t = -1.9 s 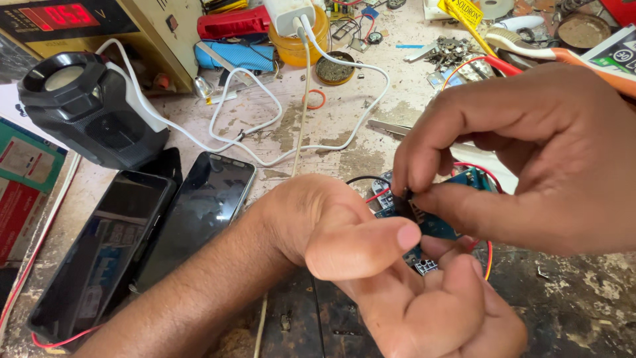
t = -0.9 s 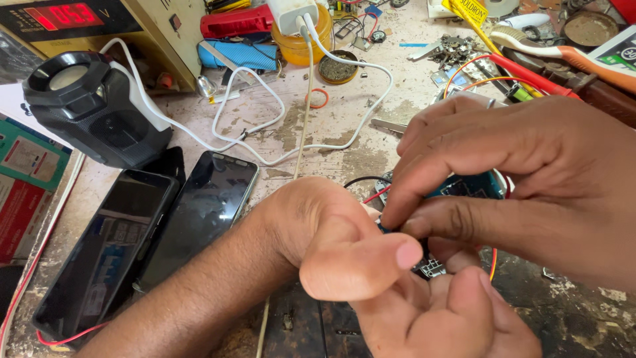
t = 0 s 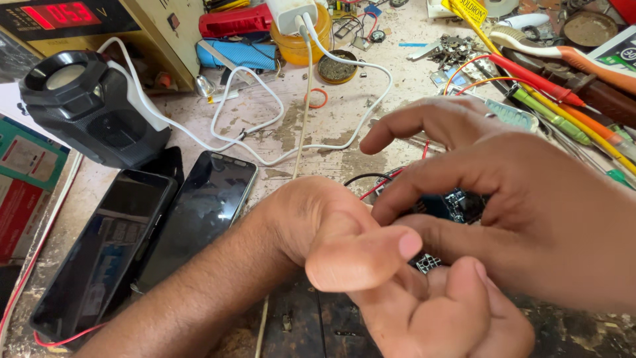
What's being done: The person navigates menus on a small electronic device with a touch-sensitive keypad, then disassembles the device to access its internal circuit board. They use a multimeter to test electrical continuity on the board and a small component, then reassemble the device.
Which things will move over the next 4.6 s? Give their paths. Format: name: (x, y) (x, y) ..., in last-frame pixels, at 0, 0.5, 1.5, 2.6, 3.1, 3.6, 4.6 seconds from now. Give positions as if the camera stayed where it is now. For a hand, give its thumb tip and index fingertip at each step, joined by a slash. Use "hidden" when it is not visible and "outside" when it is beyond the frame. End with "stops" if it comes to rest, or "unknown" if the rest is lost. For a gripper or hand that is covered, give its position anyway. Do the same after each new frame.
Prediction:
blue phone circuit board with screen: (447, 206) (454, 193) (447, 216) (447, 213) (448, 213) (436, 203) (418, 187)
black power lead with clip: (366, 176) (365, 178) (368, 183) (368, 184) (369, 186) (348, 215) (310, 269)
red power lead with clip: (376, 189) (373, 195) (381, 190) (381, 191) (382, 192) (364, 209) (327, 244)
left hand: (417, 246)/(438, 266) (417, 250)/(440, 259) (443, 291)/(456, 281) (421, 266)/(440, 268) (423, 258)/(442, 263) (417, 198)/(447, 222) (449, 174)/(406, 162)
right hand: (409, 244)/(388, 230) (420, 231)/(393, 213) (420, 264)/(396, 230) (418, 256)/(393, 229) (421, 253)/(395, 227) (461, 218)/(412, 198) (468, 198)/(406, 166)

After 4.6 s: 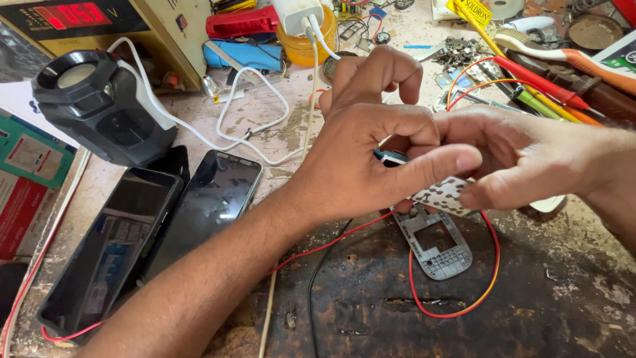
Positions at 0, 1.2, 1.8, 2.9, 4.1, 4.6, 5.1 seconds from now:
blue phone circuit board with screen: (429, 185) (437, 177) (440, 178) (400, 96) (376, 129) (397, 141) (330, 102)
black power lead with clip: (320, 264) (325, 269) (325, 273) (341, 245) (347, 246) (364, 239) (372, 234)
red power lead with clip: (338, 240) (349, 255) (352, 256) hidden (402, 125) (378, 163) (355, 198)
left hand: (463, 171)/(418, 159) (447, 116)/(431, 131) (438, 113)/(423, 137) (406, 90)/(410, 64) (369, 99)/(400, 87) (385, 121)/(412, 91) (318, 72)/(338, 54)
right hand: (480, 197)/(416, 165) (457, 169)/(440, 160) (443, 170)/(411, 170) (416, 116)/(392, 74) (417, 131)/(415, 97) (421, 126)/(409, 88) (434, 128)/(431, 115)

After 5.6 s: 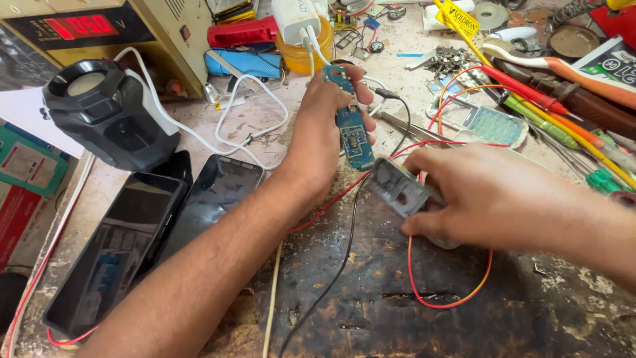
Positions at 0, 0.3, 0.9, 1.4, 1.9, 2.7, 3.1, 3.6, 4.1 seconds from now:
blue phone circuit board with screen: (350, 119) (390, 110) (402, 89) (417, 95) (406, 107) (398, 99) (392, 109) stops
grey phone housing frame: (407, 197) (452, 78) (419, 80) (439, 78) (418, 94) (403, 93) (395, 99) stops
left hand: (340, 95)/(355, 77) (385, 100)/(373, 68) (406, 110)/(378, 30) (379, 74)/(382, 48) (372, 75)/(379, 47) (362, 77)/(369, 52) (395, 117)/(370, 64) (417, 136)/(367, 60) (425, 148)/(365, 54)
right hand: (411, 227)/(420, 176) (442, 86)/(434, 78) (419, 131)/(417, 47) (432, 125)/(406, 102) (419, 136)/(394, 115) (440, 121)/(428, 97) (442, 96)/(405, 88) (450, 99)/(408, 83) (452, 128)/(416, 90)

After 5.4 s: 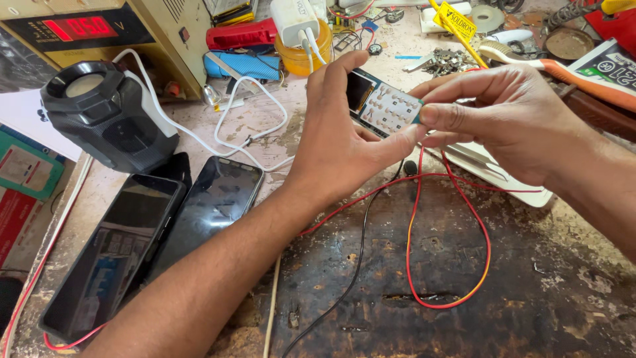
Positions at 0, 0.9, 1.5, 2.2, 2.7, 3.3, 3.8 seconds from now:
blue phone circuit board with screen: (382, 105) (377, 90) (382, 89) (387, 106) (397, 92) (394, 90) (378, 110)
grey phone housing frame: (388, 97) (375, 106) (377, 100) (396, 95) (411, 81) (404, 79) (431, 40)
left hand: (412, 134)/(357, 52) (378, 106)/(348, 35) (385, 111)/(359, 31) (384, 117)/(368, 36) (392, 118)/(374, 77) (393, 117)/(378, 79) (384, 120)/(370, 74)
right hand: (434, 112)/(420, 102) (441, 99)/(426, 92) (430, 115)/(423, 97) (446, 91)/(426, 97) (434, 121)/(420, 103) (430, 128)/(420, 107) (450, 93)/(452, 73)

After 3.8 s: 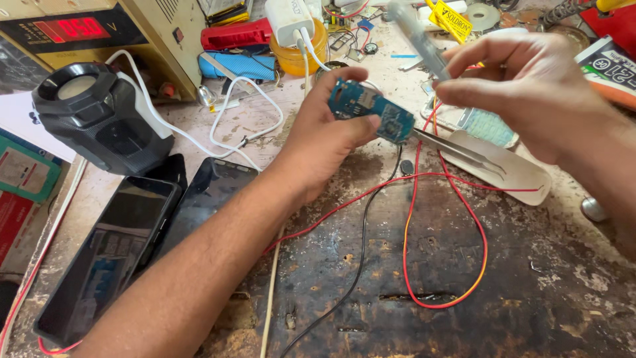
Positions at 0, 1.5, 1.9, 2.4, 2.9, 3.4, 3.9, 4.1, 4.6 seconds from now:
blue phone circuit board with screen: (371, 111) (355, 219) stops
grey phone housing frame: (421, 42) (418, 117) (403, 112) stops
small black oval speaker: (406, 167) (406, 167) (406, 167) (406, 167) (406, 167) (416, 123) (400, 125) (400, 132) (405, 116)
left hand: (377, 122)/(363, 75) (386, 124)/(364, 131) (378, 134)/(362, 133) (379, 135)/(367, 133) (381, 143)/(368, 138) (418, 156)/(393, 140) (402, 134)/(396, 125) (392, 135)/(393, 131) (392, 119)/(390, 130)
right hand: (443, 94)/(444, 74) (435, 105)/(451, 100) (421, 168)/(408, 151) (412, 192)/(402, 182) (420, 168)/(412, 152) (418, 115)/(407, 112) (409, 129)/(405, 117) (411, 135)/(403, 122) (414, 124)/(409, 102)

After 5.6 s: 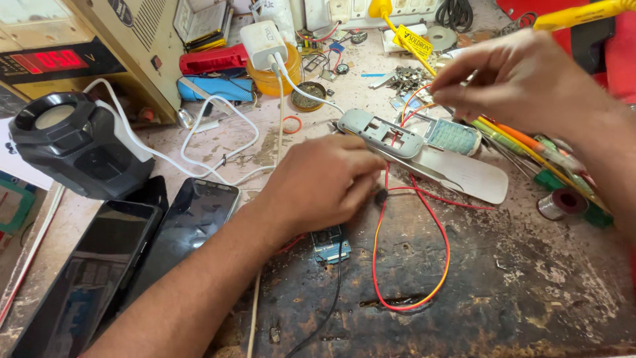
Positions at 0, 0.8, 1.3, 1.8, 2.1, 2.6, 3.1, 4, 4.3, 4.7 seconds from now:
black power lead with clip: (339, 259) (292, 267) (302, 255) (314, 255) stops
red power lead with clip: (399, 189) (393, 159) (384, 200) (365, 197) (349, 156) (306, 92) (312, 94) (328, 100) stops
orange multimeter probe with red-yellow lead: (522, 139) hidden hidden hidden (410, 161) (510, 128) (412, 120) (388, 137) (399, 145) (388, 123)
left hand: (372, 177)/(376, 170) (372, 175)/(364, 164) (367, 199)/(368, 186) (359, 218)/(362, 207) (376, 178)/(375, 181) (318, 101)/(308, 78) (362, 159)/(375, 92) (345, 159)/(349, 146) (382, 200)/(399, 189) (360, 151)/(370, 128)
right hand: (439, 99)/(432, 88) (455, 182)/(461, 184) (427, 140)/(419, 139) (404, 174)/(388, 159) (425, 90)/(410, 87) (570, 13)/(521, 16) (492, 87)/(452, 60) (411, 150)/(383, 141) (442, 142)/(377, 134) (437, 105)/(420, 99)

